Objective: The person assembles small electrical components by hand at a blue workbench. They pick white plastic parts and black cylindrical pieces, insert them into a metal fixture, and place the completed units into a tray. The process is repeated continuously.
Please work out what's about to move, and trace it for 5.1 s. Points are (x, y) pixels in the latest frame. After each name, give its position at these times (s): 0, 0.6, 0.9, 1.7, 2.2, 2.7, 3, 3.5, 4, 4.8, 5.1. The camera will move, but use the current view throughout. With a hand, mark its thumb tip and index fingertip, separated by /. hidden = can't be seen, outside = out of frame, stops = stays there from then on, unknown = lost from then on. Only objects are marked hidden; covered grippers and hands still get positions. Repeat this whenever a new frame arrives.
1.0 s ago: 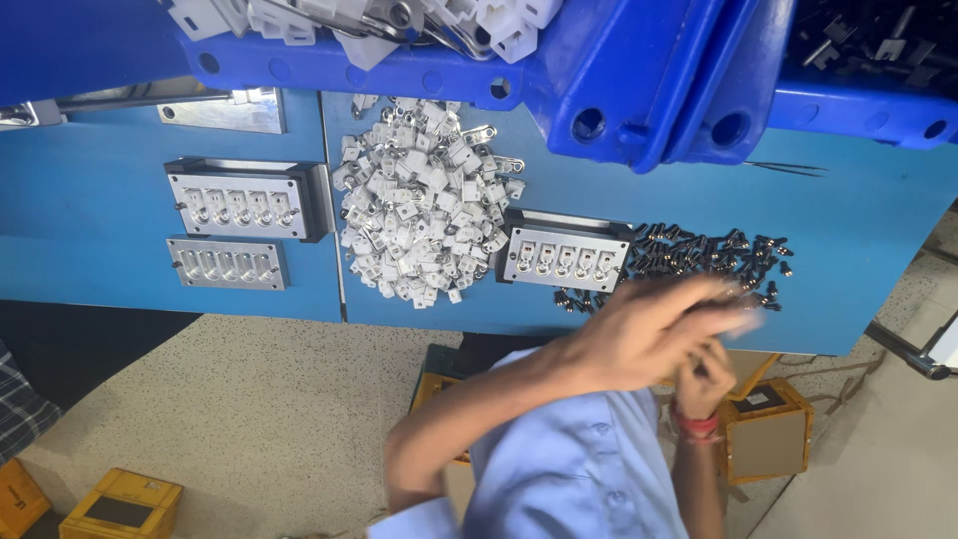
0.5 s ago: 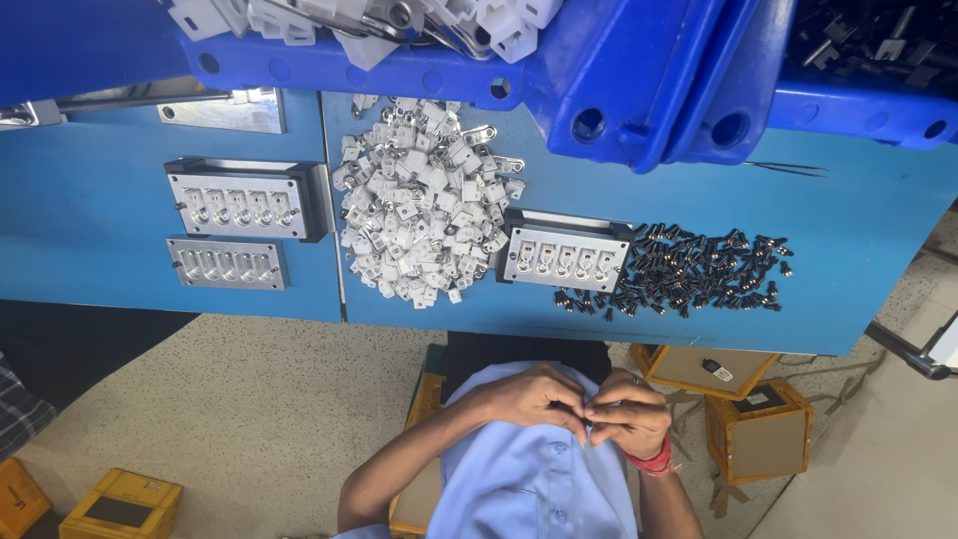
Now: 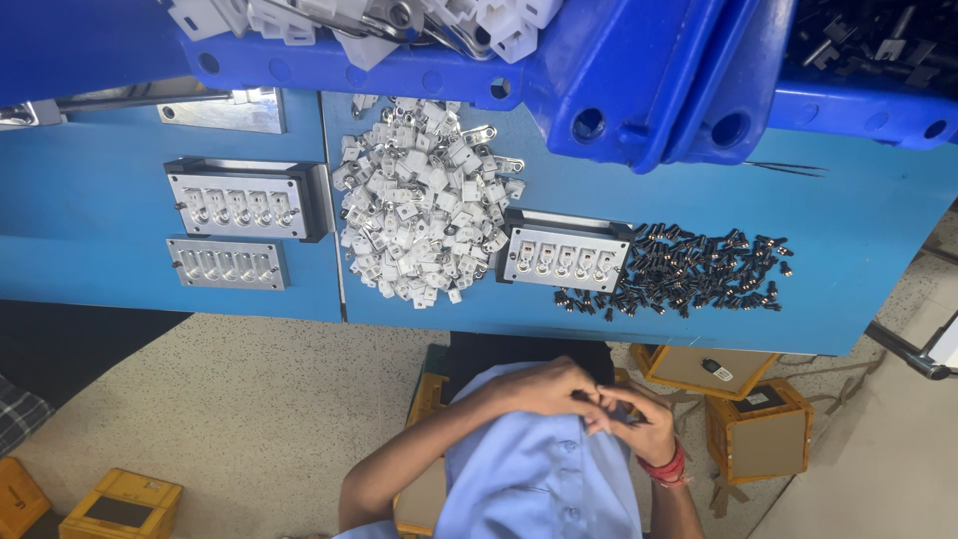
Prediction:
left hand: (598, 420)/(591, 415) (535, 319)/(557, 315) (559, 336)/(574, 329) (570, 375)/(576, 368) (598, 378)/(586, 366) (586, 350)/(587, 339) (581, 348)/(589, 336) (586, 377)/(593, 376) (599, 387)/(585, 378) (575, 331)/(583, 312) (572, 340)/(579, 326)
right hand: (597, 418)/(602, 393) (667, 283)/(686, 269) (624, 174)/(639, 155) (583, 380)/(587, 374) (588, 378)/(599, 360) (656, 280)/(672, 267) (642, 156)/(662, 144) (585, 395)/(614, 381) (589, 391)/(604, 370) (665, 140)/(680, 130) (618, 313)/(614, 305)

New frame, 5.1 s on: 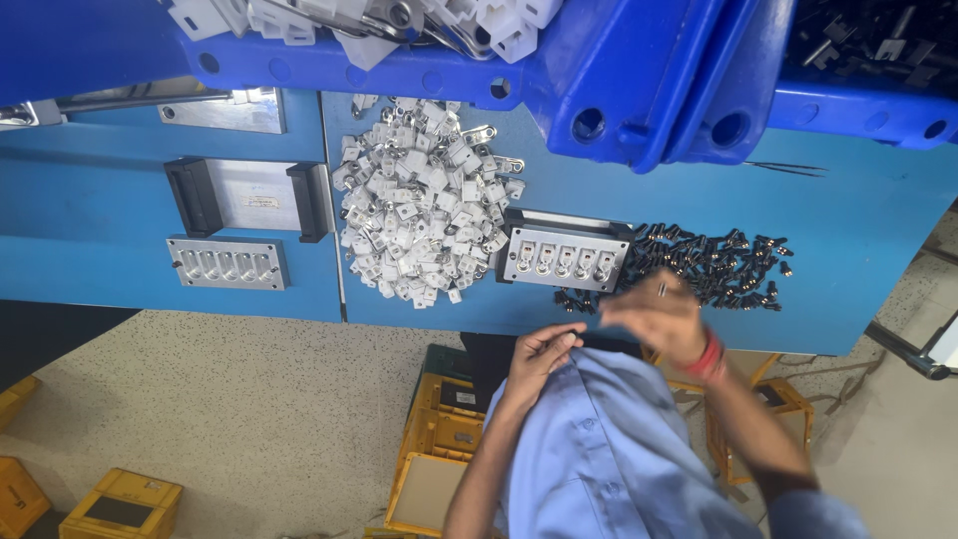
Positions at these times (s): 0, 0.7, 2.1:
left hand: (573, 340)/(580, 327) (588, 396)/(583, 384) (554, 281)/(545, 265)
right hand: (620, 313)/(616, 306) (589, 400)/(599, 379) (755, 165)/(769, 160)

